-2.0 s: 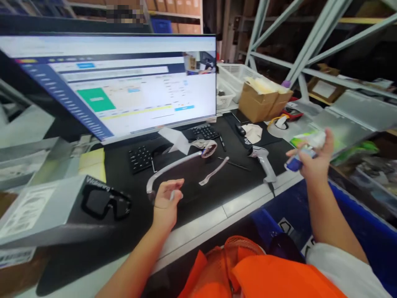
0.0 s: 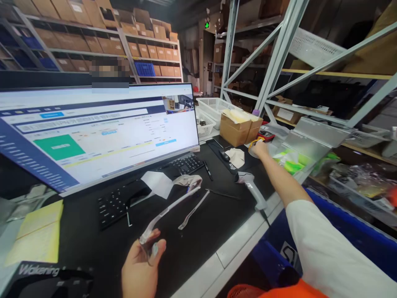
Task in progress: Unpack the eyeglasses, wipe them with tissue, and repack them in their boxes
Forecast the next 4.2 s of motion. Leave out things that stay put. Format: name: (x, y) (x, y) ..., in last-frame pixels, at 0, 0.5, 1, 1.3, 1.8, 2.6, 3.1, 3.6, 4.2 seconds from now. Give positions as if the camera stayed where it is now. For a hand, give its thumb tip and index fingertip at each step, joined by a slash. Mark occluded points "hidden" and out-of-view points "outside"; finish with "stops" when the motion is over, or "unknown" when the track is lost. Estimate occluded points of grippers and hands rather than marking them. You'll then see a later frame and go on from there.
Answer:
clear-framed eyeglasses: (163, 228) (155, 229) (159, 229) (158, 229) (166, 241) (166, 243) (176, 256) (166, 239) (176, 250)
white tissue: (253, 147) (253, 142) (231, 202) (226, 221) (193, 221) (190, 207) (174, 227) (186, 233) (183, 224)
left hand: (162, 237)/(154, 234) (154, 240)/(146, 237) (158, 242)/(150, 238) (157, 243)/(150, 239) (163, 257)/(165, 245) (162, 259)/(166, 247) (171, 265)/(173, 250) (163, 254)/(163, 241) (166, 259)/(168, 244)
right hand: (250, 142)/(252, 142) (253, 130)/(252, 133) (234, 193)/(232, 194) (227, 211)/(227, 201) (194, 214)/(198, 215) (198, 198)/(200, 203) (175, 234)/(179, 236) (190, 205)/(192, 204) (185, 214)/(186, 213)

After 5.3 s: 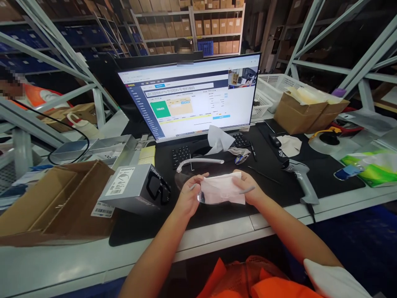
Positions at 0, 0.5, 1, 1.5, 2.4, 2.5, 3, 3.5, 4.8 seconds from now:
clear-framed eyeglasses: (197, 182) (201, 181) (208, 179) (210, 178) (207, 177) (206, 177) (202, 176) (209, 187) (201, 182)
white tissue: (222, 189) (223, 188) (301, 168) (283, 196) (219, 183) (219, 183) (231, 184) (219, 171) (248, 180)
left hand: (199, 186)/(202, 180) (204, 187)/(205, 181) (205, 184)/(201, 178) (207, 185)/(204, 181) (206, 182)/(201, 181) (205, 181)/(200, 180) (198, 180)/(194, 176) (204, 188)/(205, 181) (200, 188)/(192, 182)
right hand: (232, 178)/(232, 181) (231, 182)/(221, 178) (298, 180)/(300, 172) (275, 212)/(279, 195) (211, 201)/(203, 186) (213, 202)/(205, 187) (240, 200)/(228, 192) (229, 184)/(218, 177) (229, 198)/(223, 182)

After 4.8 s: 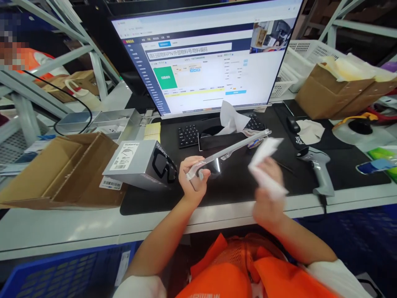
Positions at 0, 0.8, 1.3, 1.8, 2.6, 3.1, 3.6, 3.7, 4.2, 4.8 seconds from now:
clear-framed eyeglasses: (211, 164) (202, 153) (178, 157) (210, 169) (212, 176) (207, 167) (209, 168) (213, 173) (205, 160) (197, 167)
white tissue: (267, 166) (219, 160) (233, 151) (229, 148) (236, 153) (236, 150) (235, 153) (235, 154) (221, 156) (255, 138)
left hand: (210, 170)/(200, 163) (200, 158)/(195, 158) (179, 158)/(177, 151) (206, 167)/(212, 163) (208, 175)/(204, 164) (202, 168)/(200, 163) (207, 172)/(197, 163) (211, 173)/(200, 165) (202, 166)/(196, 164) (195, 171)/(184, 163)
right hand: (242, 184)/(236, 166) (214, 177)/(203, 168) (232, 165)/(226, 152) (235, 160)/(222, 149) (249, 146)/(234, 146) (250, 144)/(236, 144) unknown

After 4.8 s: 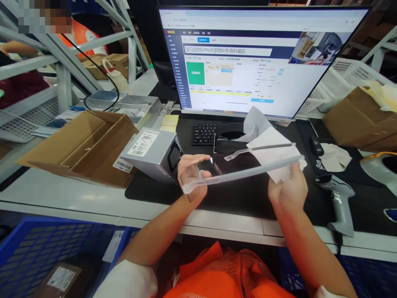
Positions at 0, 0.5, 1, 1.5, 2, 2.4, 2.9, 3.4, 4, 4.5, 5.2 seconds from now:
clear-framed eyeglasses: (214, 171) (217, 186) (221, 155) (232, 169) (236, 173) (238, 169) (226, 159) (230, 189) (227, 198) (232, 201) (219, 189)
white tissue: (276, 153) (235, 170) (240, 167) (234, 180) (238, 179) (244, 178) (292, 168) (262, 170) (236, 172) (251, 170) (249, 178)
left hand: (211, 175)/(200, 163) (220, 181)/(209, 169) (217, 163)/(208, 163) (223, 172)/(227, 161) (222, 173)/(230, 165) (219, 169)/(226, 161) (221, 162)/(219, 153) (229, 180)/(239, 189) (230, 190)/(233, 203) (237, 195)/(241, 210) (226, 185)/(236, 201)
right hand: (298, 159)/(290, 151) (230, 199)/(221, 183) (240, 178)/(232, 169) (239, 184)/(227, 174) (233, 187)/(222, 171) (252, 187)/(232, 163) (305, 180)/(302, 161) unknown

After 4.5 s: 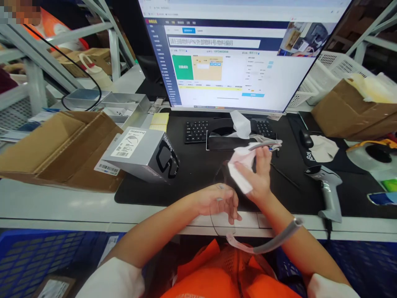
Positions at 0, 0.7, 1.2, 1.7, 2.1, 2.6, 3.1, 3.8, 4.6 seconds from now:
clear-framed eyeglasses: (226, 199) (212, 188) (218, 182) (217, 182) (212, 168) (220, 172) (224, 171) (235, 175) (236, 170)
white tissue: (244, 166) (243, 174) (243, 177) (258, 163) (267, 153) (224, 173) (225, 183) hidden (241, 177)
left hand: (230, 192)/(236, 206) (219, 183)/(229, 198) (217, 174)/(221, 166) (214, 172)/(215, 163) (211, 171)/(208, 164) (221, 172)/(217, 164) (221, 167)/(216, 164) (213, 171)/(225, 163) (222, 177)/(226, 156)
right hand: (237, 174)/(234, 164) (251, 167)/(245, 171) (246, 171)/(239, 174) unknown

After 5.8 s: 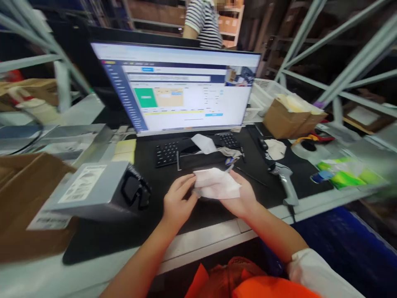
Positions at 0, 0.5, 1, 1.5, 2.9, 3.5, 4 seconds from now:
clear-framed eyeglasses: (208, 182) (196, 175) (191, 176) (185, 176) (176, 177) (166, 177) (183, 177)
white tissue: (217, 184) (280, 166) hidden hidden (318, 147) stops
translucent white wrapping sheet: (203, 144) (203, 144) (203, 144) (203, 144) (220, 139) (179, 179) (196, 187)
left hand: (193, 189)/(196, 179) (191, 184)/(185, 175) unknown
right hand: (227, 169)/(212, 171) (287, 157)/(278, 157) unknown

